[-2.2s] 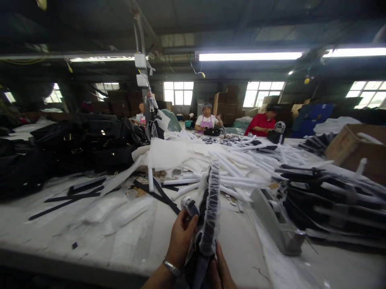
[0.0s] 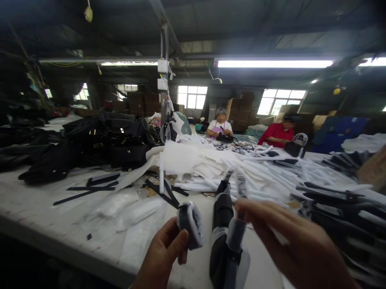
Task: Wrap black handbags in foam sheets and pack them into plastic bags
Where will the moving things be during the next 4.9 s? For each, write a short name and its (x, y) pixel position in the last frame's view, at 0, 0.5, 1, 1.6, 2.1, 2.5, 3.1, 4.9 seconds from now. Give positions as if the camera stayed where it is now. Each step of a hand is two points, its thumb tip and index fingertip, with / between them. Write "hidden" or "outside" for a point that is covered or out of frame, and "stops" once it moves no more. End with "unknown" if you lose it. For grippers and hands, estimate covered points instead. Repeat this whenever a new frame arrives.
black handbag: (228, 241) (220, 209) (220, 209) (215, 228) (212, 230) (210, 224) (203, 228) (207, 227)
rolled strap in plastic wrap: (191, 225) hidden hidden (256, 186) (249, 185) (244, 185) (237, 188) (245, 190)

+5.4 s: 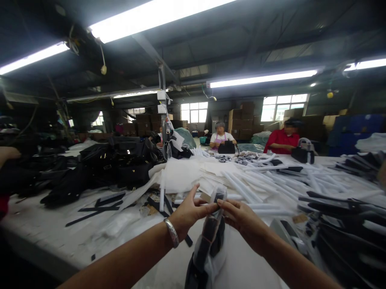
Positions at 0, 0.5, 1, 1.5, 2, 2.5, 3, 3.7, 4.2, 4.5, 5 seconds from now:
black handbag: (207, 249) (208, 243) (209, 248) (209, 253) (216, 258) (224, 258) (217, 258) (219, 246) (219, 247) (219, 247) (216, 249)
rolled strap in plastic wrap: (218, 199) (216, 199) (220, 198) (225, 203) (227, 204) (227, 204) (226, 204) (218, 204) stops
piece of clear tape: hidden hidden hidden hidden hidden hidden hidden hidden (339, 282) outside outside
left hand: (218, 203)/(199, 185) (216, 204)/(214, 201) (220, 211)/(217, 204) (218, 208)/(220, 206) (215, 213)/(220, 204) (220, 226)/(221, 203) (225, 213)/(224, 211) (215, 206)/(215, 204) (217, 204)/(216, 203) (216, 205)/(214, 204) (217, 207)/(217, 205)
right hand: (218, 200)/(211, 204) (228, 205)/(218, 199) (221, 206)/(215, 199) (218, 209)/(218, 206) (220, 209)/(218, 210) (218, 212)/(218, 215) (224, 211)/(217, 203) (319, 260)/(323, 275) (356, 288)/outside outside outside

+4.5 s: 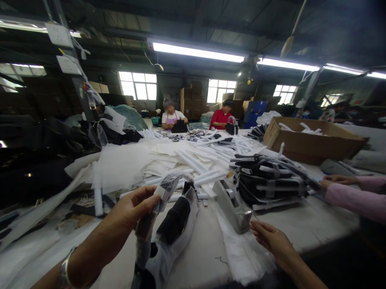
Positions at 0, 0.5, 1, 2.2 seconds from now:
black handbag: (168, 237) (163, 242) (151, 246) (155, 247)
piece of clear tape: (251, 217) (250, 221) (169, 208) (173, 198)
left hand: (162, 193)/(163, 189) (162, 195)/(165, 190) (163, 199)/(167, 193) (168, 201)/(171, 198)
right hand: (252, 222)/(251, 222) (248, 224)/(248, 224) (173, 215)/(173, 221) (170, 201)/(174, 196)

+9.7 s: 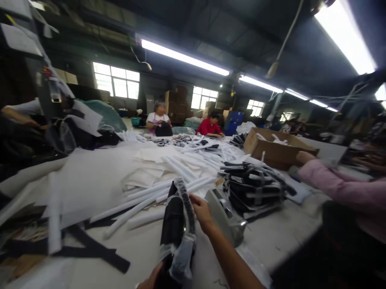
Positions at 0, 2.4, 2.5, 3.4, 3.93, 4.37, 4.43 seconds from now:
black handbag: (177, 237) (185, 251) stops
rolled strap in plastic wrap: (183, 258) (186, 256) (186, 256) (186, 256) (189, 255) (195, 260) (197, 261)
hang tag with string: hidden outside outside outside (201, 286) outside outside

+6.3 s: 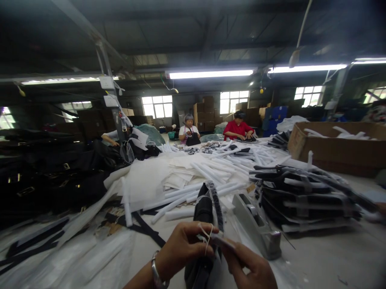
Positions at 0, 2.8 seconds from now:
hang tag with string: (222, 242) outside
left hand: (218, 255)/(218, 234) outside/(182, 262)

